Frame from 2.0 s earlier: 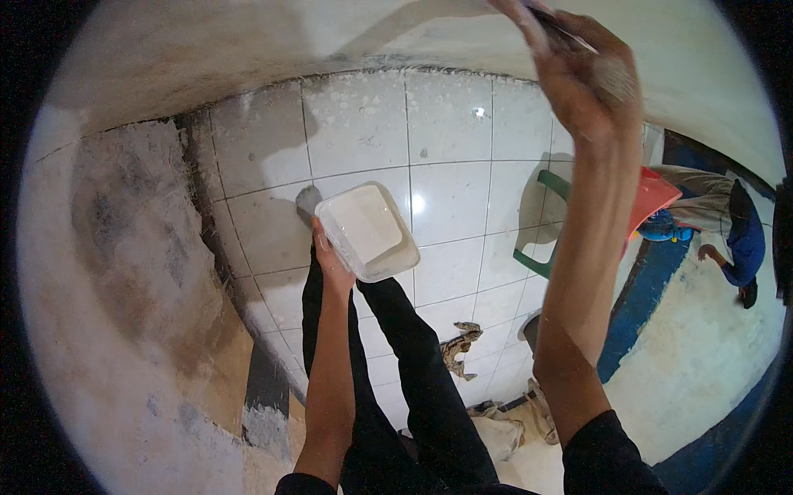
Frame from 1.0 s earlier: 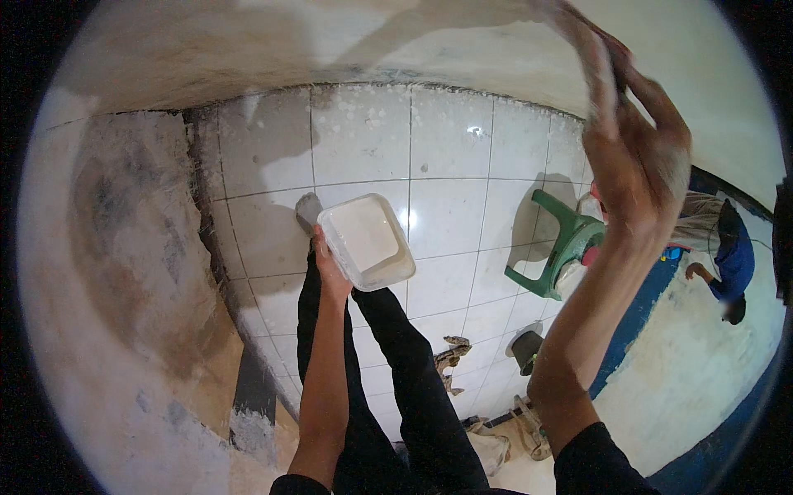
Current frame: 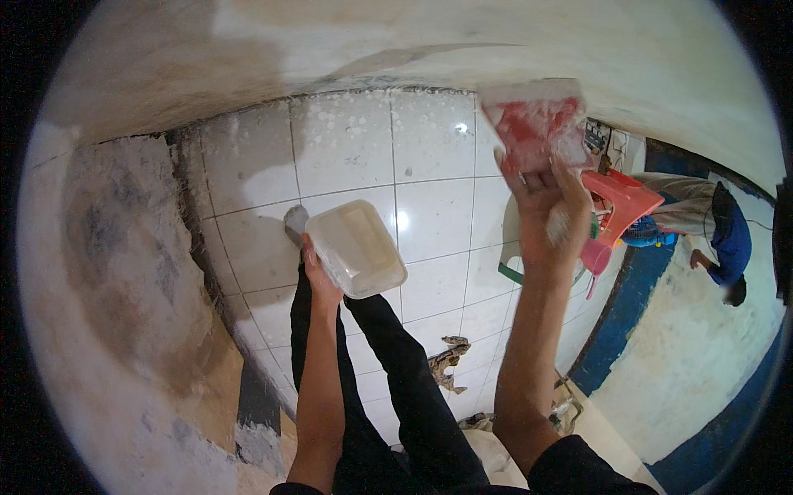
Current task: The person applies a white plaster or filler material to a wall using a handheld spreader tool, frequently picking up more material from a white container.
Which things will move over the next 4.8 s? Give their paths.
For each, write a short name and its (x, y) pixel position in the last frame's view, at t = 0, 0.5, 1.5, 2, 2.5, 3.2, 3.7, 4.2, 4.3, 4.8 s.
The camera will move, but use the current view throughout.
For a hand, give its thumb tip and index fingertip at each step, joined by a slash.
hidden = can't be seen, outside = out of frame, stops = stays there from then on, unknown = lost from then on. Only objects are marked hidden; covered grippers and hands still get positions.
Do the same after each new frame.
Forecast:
white plastic plaster container: (356, 249) (372, 257) (358, 246) (367, 245) stops
red plastic spreader: (535, 121) (329, 75) (442, 219) (380, 238) (388, 241) (486, 152) (567, 13) (583, 49) (562, 59) (465, 73)
left hand: (302, 238)/(327, 220) (303, 238)/(321, 222) (307, 241)/(327, 221) (315, 230)/(349, 214) (322, 229)/(351, 216) (315, 230)/(343, 214) stops
right hand: (563, 161)/(550, 136) (323, 133)/(347, 96) (474, 254)/(462, 237) (399, 247)/(400, 245) (414, 237)/(411, 235) (519, 177)/(499, 161) (627, 46)/(585, 26) (624, 58)/(568, 29) (615, 86)/(566, 49) (494, 84)/(479, 73)

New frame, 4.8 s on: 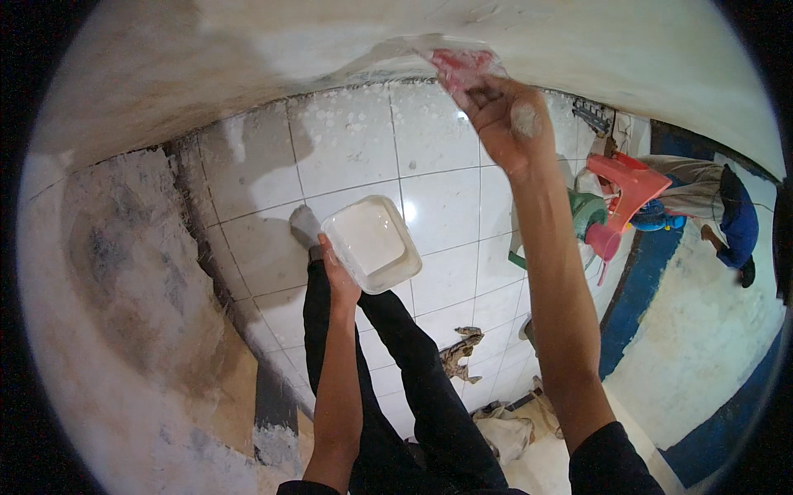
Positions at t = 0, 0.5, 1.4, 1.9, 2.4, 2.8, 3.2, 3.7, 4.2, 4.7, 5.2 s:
red plastic spreader: (461, 66) (478, 45) (568, 70) (528, 15) (658, 89) (475, 65) (634, 17) (446, 98) outside (682, 153) (561, 42)
right hand: (492, 76)/(476, 65) (522, 43)/(491, 35) (649, 123)/(585, 72) (586, 25)/(547, 6) (693, 164)/(661, 110) (516, 75)/(488, 59) (702, 97)/(665, 47) (504, 110)/(474, 96) (688, 66)/(627, 18) (721, 193)/(692, 128) (620, 72)/(589, 56)

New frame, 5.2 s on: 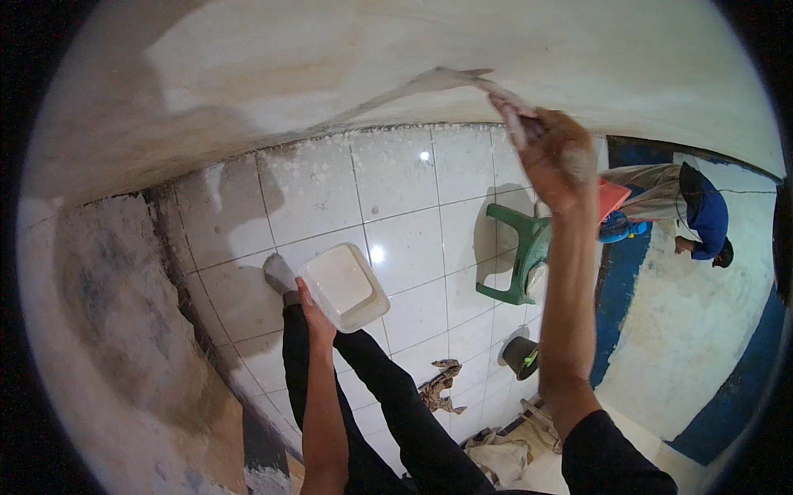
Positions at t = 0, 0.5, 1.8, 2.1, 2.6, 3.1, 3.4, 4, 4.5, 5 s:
white plastic plaster container: (344, 287) (345, 286) (350, 279) (345, 281) (340, 291) (282, 375) (272, 403) (286, 396) (284, 412) (284, 422)
red plastic spreader: (492, 89) (663, 84) (528, 139) (386, 130) (465, 36) (600, 130) (524, 74) (516, 139) (703, 68) outside
left hand: (296, 281)/(317, 263) (298, 280)/(318, 262) (299, 272)/(321, 257) (296, 275)/(318, 258) (285, 292)/(308, 272) (260, 389)/(229, 361) (269, 418)/(223, 403) (270, 412)/(240, 387) (247, 432)/(243, 394) (271, 441)/(229, 413)
right hand: (546, 107)/(518, 98) (699, 168)/(672, 123) (574, 170)/(527, 128) (410, 136)/(394, 128) (559, 66)/(505, 49) (641, 185)/(611, 147) (562, 82)/(545, 70) (537, 149)/(519, 137) (739, 134)/(713, 109) outside

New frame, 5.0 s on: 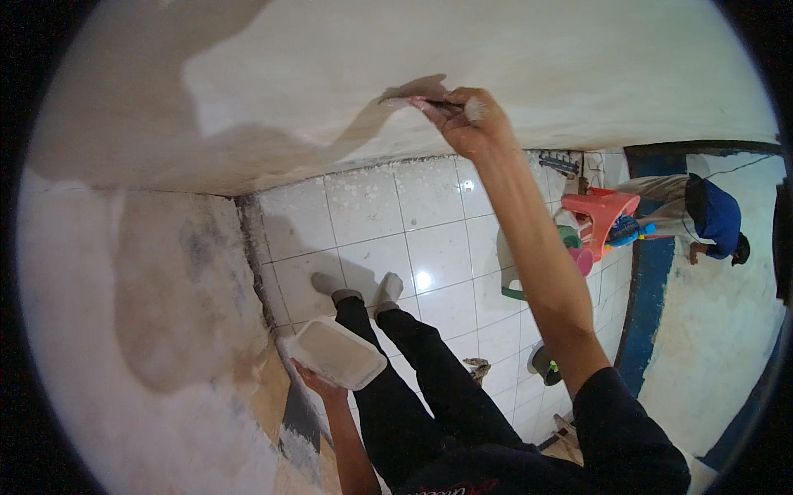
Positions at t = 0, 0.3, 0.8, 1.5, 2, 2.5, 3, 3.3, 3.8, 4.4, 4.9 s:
white plastic plaster container: (336, 353) (329, 359) (317, 375) (307, 372) (313, 313) (303, 315) (279, 331) (284, 337) (294, 336) (315, 329) (309, 336)
red plastic spreader: (414, 101) (563, 110) (510, 382) (450, 216) (444, 155) (390, 156) (328, 192) (338, 163) (408, 179) (523, 183) (355, 187)
left hand: (324, 361)/(293, 347) (289, 372)/(292, 345) (258, 398)/(271, 350) (277, 388)/(255, 345) (308, 327)/(280, 299) (301, 320)/(266, 298) (253, 329)/(247, 310) (271, 337)/(249, 318) (308, 346)/(271, 326) (324, 339)/(284, 316) (304, 342)/(272, 324)
right hand: (446, 96)/(432, 95) (602, 156)/(577, 133) (545, 390)/(520, 377) (451, 228)/(452, 217) (433, 162)/(440, 155) (374, 172)/(387, 161) (322, 204)/(323, 196) (356, 159)/(354, 155) (423, 171)/(416, 169) (537, 182)/(529, 170) (364, 177)/(360, 177)

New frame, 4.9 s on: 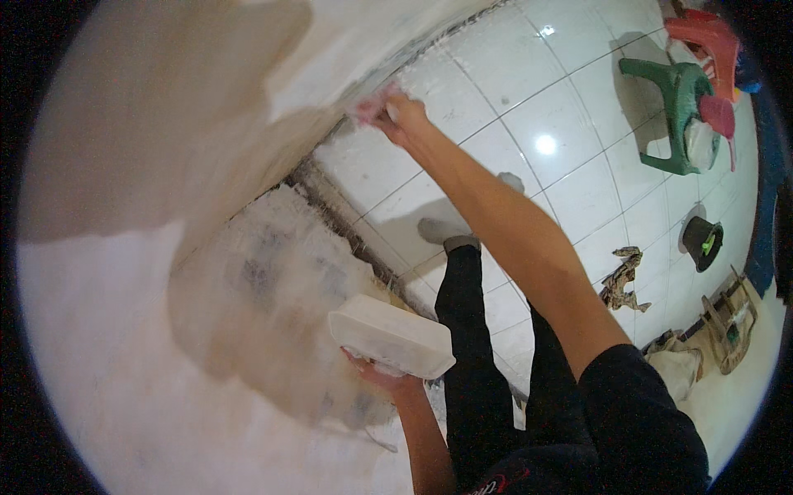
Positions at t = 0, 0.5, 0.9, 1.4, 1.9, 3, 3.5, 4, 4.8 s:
white plastic plaster container: (390, 337) (372, 342) (376, 330) (355, 274) (349, 262) (355, 268) (386, 282) (411, 274) (446, 249)
red plastic spreader: (375, 106) (355, 114) (292, 171) (312, 291) (342, 263) (350, 139) (299, 118) (385, 95) (325, 103)
left hand: (380, 352)/(344, 335) (375, 359)/(334, 347) (391, 330)/(341, 333) (317, 294)/(328, 262) (304, 278)/(328, 238) (318, 295)/(324, 267) (356, 310)/(354, 290) (374, 299)/(381, 281) (409, 271)/(419, 249)
right hand: (379, 88)/(376, 89) (360, 112)/(350, 107) (308, 174)/(303, 157) (331, 304)/(313, 276) (355, 262)/(346, 248) (360, 141)/(357, 126) (305, 111)/(300, 105) (376, 96)/(373, 84) (324, 100)/(322, 91)

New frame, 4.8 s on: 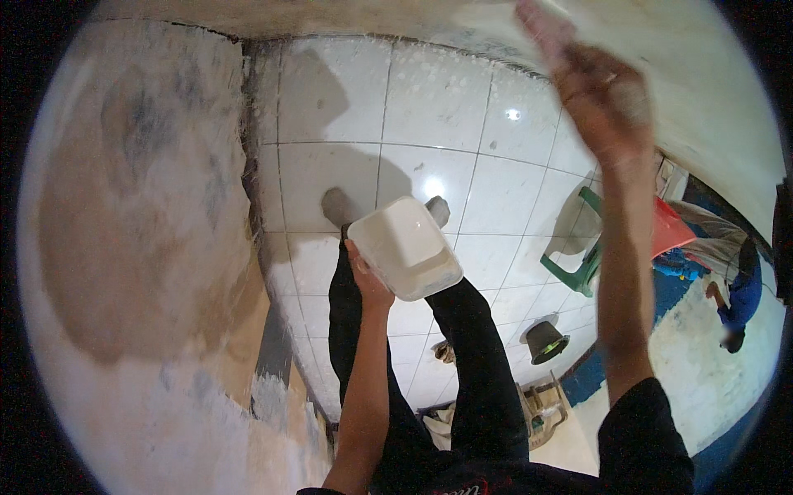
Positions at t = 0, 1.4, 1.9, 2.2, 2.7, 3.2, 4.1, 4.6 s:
white plastic plaster container: (404, 247) (392, 247) (398, 248) (401, 252) (380, 291) (350, 320) (346, 349) hidden
red plastic spreader: (545, 27) (462, 81) (444, 36) outside (629, 79) hidden (726, 324) hidden
left hand: (345, 248)/(362, 227) (370, 251)/(353, 229) (337, 254)/(357, 230) (344, 250)/(367, 227) (330, 300)/(336, 268) (278, 335)/(299, 300) (261, 364)/(284, 311) unknown
right hand: (574, 35)/(547, 15) (477, 96)/(469, 76) (460, 33)/(452, 26) (579, 1)/outside (671, 121)/(632, 58) unknown

